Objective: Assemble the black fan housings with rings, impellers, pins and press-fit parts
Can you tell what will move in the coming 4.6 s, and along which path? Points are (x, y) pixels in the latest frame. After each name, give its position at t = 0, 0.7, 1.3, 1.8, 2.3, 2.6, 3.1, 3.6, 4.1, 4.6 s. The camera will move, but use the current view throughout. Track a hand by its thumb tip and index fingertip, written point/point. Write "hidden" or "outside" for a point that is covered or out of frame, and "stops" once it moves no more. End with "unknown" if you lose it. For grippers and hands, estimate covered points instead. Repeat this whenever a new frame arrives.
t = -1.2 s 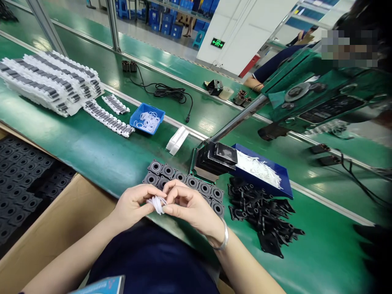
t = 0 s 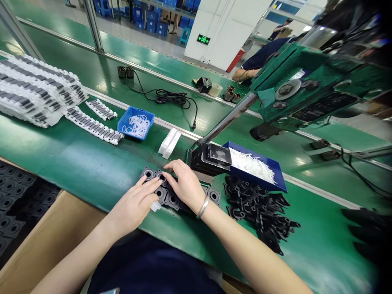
bunch of translucent white rings: (155, 207) (151, 199) (145, 197) (141, 191) (144, 190) (145, 188) (141, 187) (174, 213) (182, 213) (175, 212)
left hand: (148, 200)/(158, 200) (145, 195)/(155, 196) (142, 196)/(150, 196) (138, 191)/(144, 190) (143, 189)/(149, 186) (142, 188)/(150, 186) (141, 187)/(146, 184) (170, 210)/(179, 212) (177, 212)/(188, 210) (173, 208)/(183, 204)
right hand: (165, 173)/(164, 170) (173, 180)/(162, 169) (165, 184)/(159, 171) (155, 208)/(159, 173) (167, 215)/(175, 174) (170, 212)/(176, 178) (178, 219)/(185, 176) (192, 220)/(200, 184) (202, 220)/(199, 202) (184, 217)/(181, 215)

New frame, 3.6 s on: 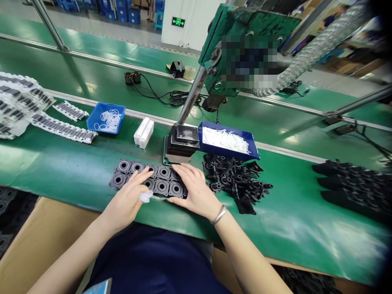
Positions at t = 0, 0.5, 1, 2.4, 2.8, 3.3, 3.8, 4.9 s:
bunch of translucent white rings: (146, 196) (152, 195) (142, 194) (146, 190) (148, 191) (151, 189) (156, 188) (163, 187)
left hand: (142, 195)/(150, 194) (148, 195)/(157, 191) (141, 191)/(149, 186) (140, 185)/(148, 185) (141, 186)/(149, 187) (145, 186)/(155, 184) (149, 184)/(160, 183) (160, 183)/(169, 183)
right hand: (167, 200)/(172, 167) (166, 196)/(164, 181) (149, 196)/(149, 195) (156, 164)/(152, 162) (165, 176)/(156, 170) (161, 185)/(163, 186) (168, 169)/(170, 173) (175, 186)/(174, 186)

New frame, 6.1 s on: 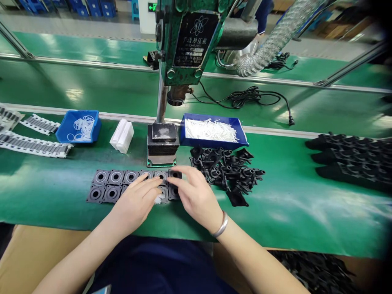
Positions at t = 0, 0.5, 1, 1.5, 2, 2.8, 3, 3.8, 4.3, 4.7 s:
bunch of translucent white rings: (159, 199) (158, 199) (165, 194) (175, 198) (177, 199) (98, 218) (73, 224) (93, 222) (87, 223) (106, 222)
translucent white ring: hidden hidden hidden hidden hidden hidden hidden hidden (107, 209) (118, 194)
left hand: (152, 195)/(162, 194) (153, 194)/(163, 192) (161, 190)/(168, 188) (169, 193)/(175, 194) (171, 195)/(178, 195) (96, 215)/(106, 208) (72, 222)/(81, 214) (91, 220)/(98, 214) (85, 218)/(91, 212) (104, 219)/(111, 213)
right hand: (180, 184)/(167, 180) (167, 200)/(171, 199) (180, 171)/(182, 176) (176, 169)/(175, 166) (179, 174)/(173, 172) (109, 209)/(117, 209) (99, 195)/(103, 197) (106, 191)/(93, 187) (99, 208)/(104, 209) (112, 191)/(115, 191)

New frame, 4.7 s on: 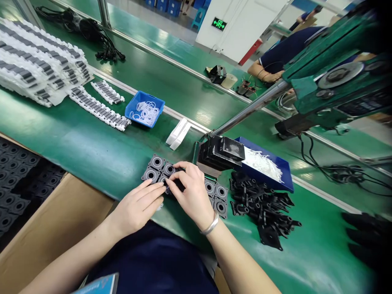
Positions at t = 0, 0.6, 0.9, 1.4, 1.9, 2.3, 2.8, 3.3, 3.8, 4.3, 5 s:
bunch of translucent white rings: (159, 207) (160, 207) (164, 207) (166, 209) (172, 215) (170, 220) (173, 213) (174, 215) (175, 215) (185, 216) (191, 221)
translucent white ring: hidden hidden hidden (175, 205) (176, 210) (179, 204) (181, 190) stops
left hand: (157, 203)/(164, 200) (157, 201)/(166, 200) (162, 202)/(171, 199) (164, 202)/(175, 200) (170, 210)/(177, 204) (162, 212)/(177, 206) (172, 208)/(179, 205) (173, 208)/(179, 207) (171, 207)/(182, 205) (183, 209)/(190, 208) (191, 216)/(197, 213)
right hand: (169, 180)/(170, 181) (189, 192)/(178, 184) (177, 206)/(178, 207) (181, 208)/(181, 209) (180, 214)/(181, 214) (186, 199)/(187, 203) (191, 185)/(186, 181) (198, 198)/(187, 191) (199, 204)/(194, 193) (199, 215)/(199, 215) (212, 199)/(199, 190)

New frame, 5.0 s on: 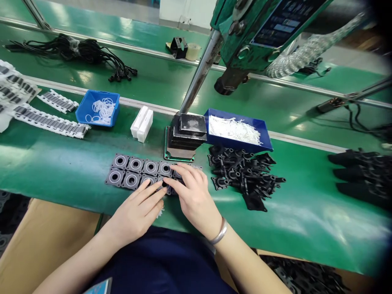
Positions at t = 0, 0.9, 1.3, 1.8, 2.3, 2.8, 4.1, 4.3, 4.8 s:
bunch of translucent white rings: (160, 212) (157, 209) (163, 207) (177, 214) (178, 212) (183, 209) (196, 214) stops
translucent white ring: hidden (166, 200) (181, 191) (180, 187) stops
left hand: (159, 208)/(166, 203) (158, 203)/(167, 199) (163, 201)/(173, 196) (175, 207)/(185, 203) (174, 202)/(184, 199) (186, 203)/(188, 198) (194, 206)/(202, 205) (194, 205)/(202, 204) (194, 207)/(199, 204)
right hand: (179, 185)/(165, 179) (175, 200)/(176, 189) (191, 193)/(191, 197) (194, 185)/(188, 180) (208, 200)/(198, 193) (197, 210)/(197, 206) (208, 183)/(208, 183) (205, 179)/(208, 174) (211, 174)/(210, 163)

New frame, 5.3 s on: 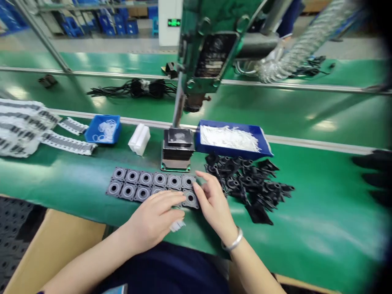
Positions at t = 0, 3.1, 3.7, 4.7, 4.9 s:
bunch of white impellers: hidden (105, 177) (142, 185) (137, 188) (145, 213)
left hand: (173, 213)/(182, 212) (120, 187)/(73, 145) (122, 169)/(148, 165) (125, 179)/(142, 174) (144, 214)/(152, 186)

